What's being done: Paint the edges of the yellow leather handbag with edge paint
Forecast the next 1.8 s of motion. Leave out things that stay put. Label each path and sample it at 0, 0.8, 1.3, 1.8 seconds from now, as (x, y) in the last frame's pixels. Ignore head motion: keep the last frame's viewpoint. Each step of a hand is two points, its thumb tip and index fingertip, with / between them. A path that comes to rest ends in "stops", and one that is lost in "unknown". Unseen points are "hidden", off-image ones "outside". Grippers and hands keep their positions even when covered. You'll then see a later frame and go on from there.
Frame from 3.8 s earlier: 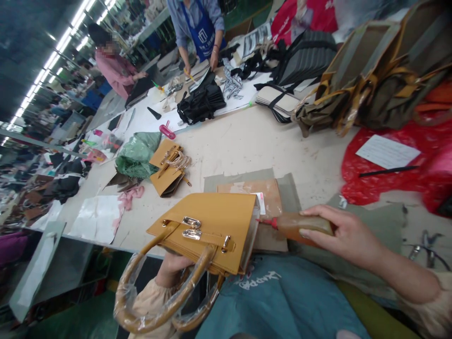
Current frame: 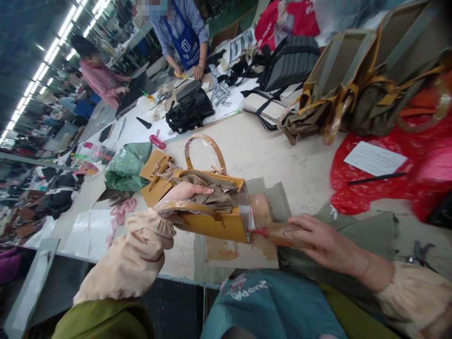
edge paint squeeze bottle with red nozzle: (285, 234) (282, 226) (283, 218) (287, 214)
right hand: (298, 238)/(281, 234) (296, 231)/(279, 227) (298, 223)/(282, 220) (301, 219)/(285, 216)

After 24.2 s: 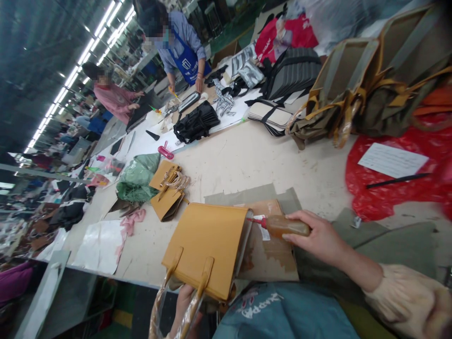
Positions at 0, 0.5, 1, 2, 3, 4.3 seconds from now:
yellow leather handbag: hidden hidden hidden (217, 214) (216, 210) (226, 203)
edge paint squeeze bottle with red nozzle: (284, 226) (287, 231) (284, 233) (281, 238) (282, 243) (283, 238)
right hand: (287, 234)/(287, 221) (289, 240)/(289, 226) (287, 240)/(286, 226) (290, 248)/(282, 236) (296, 252)/(281, 243) (296, 244)/(286, 236)

